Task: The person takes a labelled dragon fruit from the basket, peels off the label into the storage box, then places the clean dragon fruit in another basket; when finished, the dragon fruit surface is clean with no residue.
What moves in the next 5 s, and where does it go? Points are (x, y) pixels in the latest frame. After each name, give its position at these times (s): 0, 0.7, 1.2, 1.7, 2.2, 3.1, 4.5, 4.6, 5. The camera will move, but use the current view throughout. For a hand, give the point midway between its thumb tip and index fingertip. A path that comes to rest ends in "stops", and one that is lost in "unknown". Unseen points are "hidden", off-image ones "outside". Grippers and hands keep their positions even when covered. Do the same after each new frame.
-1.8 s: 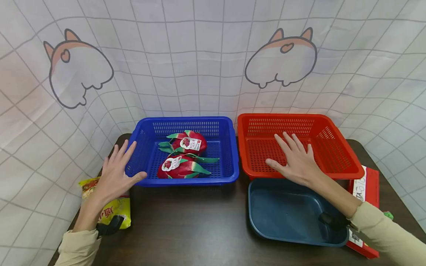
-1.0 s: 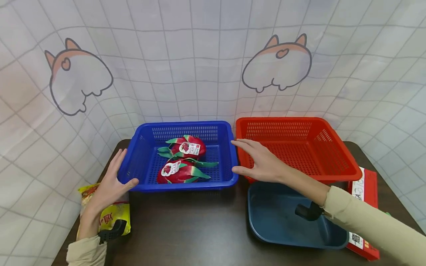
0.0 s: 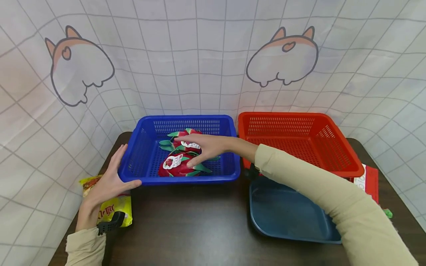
red dragon fruit with green tips: (180, 166) (180, 166) (180, 167) (180, 166) (180, 166) (173, 152) (177, 214) (179, 216) (186, 215)
white fruit label sticker: (173, 161) (173, 161) (173, 161) (173, 161) (173, 161) (169, 141) (177, 207) (178, 208) (182, 209)
right hand: (183, 151) (170, 155) (169, 161) (170, 162) (169, 163) (166, 142) (172, 202) (173, 205) (178, 206)

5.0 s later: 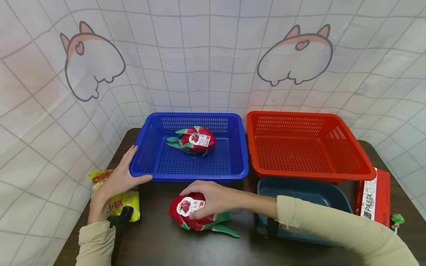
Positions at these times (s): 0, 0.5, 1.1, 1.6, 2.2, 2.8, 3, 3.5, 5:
left hand: (147, 158) (147, 158) (185, 196) (196, 203) (197, 203) stops
right hand: (186, 203) (190, 203) (199, 198) (200, 202) (197, 205) (194, 206) (193, 206) (192, 203) (191, 197)

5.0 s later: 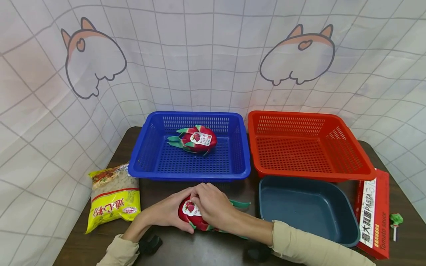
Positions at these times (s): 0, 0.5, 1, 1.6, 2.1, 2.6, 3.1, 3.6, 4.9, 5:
white fruit label sticker: (192, 208) (193, 209) (193, 204) (248, 197) (272, 205) (272, 201) stops
right hand: (193, 197) (193, 197) (194, 190) (244, 187) (267, 196) (267, 194) (266, 193) (265, 193) (269, 193) (270, 194)

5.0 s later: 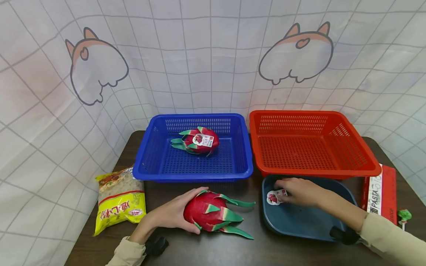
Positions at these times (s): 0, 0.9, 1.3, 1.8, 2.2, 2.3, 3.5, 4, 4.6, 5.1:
red dragon fruit with green tips: (208, 211) (208, 212) (208, 212) (208, 212) (209, 213) (209, 213) (209, 214) (209, 214) (208, 214) (200, 201)
right hand: (274, 192) (316, 178) (327, 168) (357, 153) (359, 154) (358, 154) (351, 156) stops

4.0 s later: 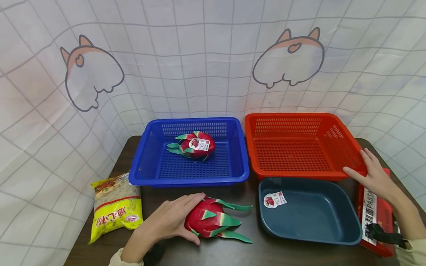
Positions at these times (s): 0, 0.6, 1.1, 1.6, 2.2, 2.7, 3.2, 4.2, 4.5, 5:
red dragon fruit with green tips: (206, 217) (206, 218) (197, 205) (192, 200) (190, 187) (205, 174) (226, 163) (269, 126) (276, 130) (285, 129)
left hand: (204, 214) (204, 213) (194, 204) (189, 198) (186, 187) (202, 173) (224, 162) (264, 127) (272, 130) (280, 130)

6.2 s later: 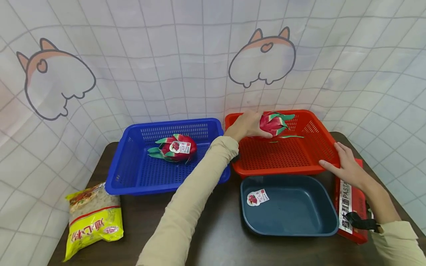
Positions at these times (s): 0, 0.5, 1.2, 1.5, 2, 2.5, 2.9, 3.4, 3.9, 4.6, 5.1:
red dragon fruit with green tips: (270, 124) (261, 125) (262, 133) (261, 136) (262, 140) stops
left hand: (265, 125) (256, 126) (258, 134) (256, 138) (255, 135) (258, 127) (265, 133) (248, 169) (216, 174) (150, 165) (137, 170)
right hand: (323, 152) (323, 152) (323, 151) (323, 152) (323, 152) (323, 152) (323, 152) (323, 151) (323, 147) (274, 166) (225, 159)

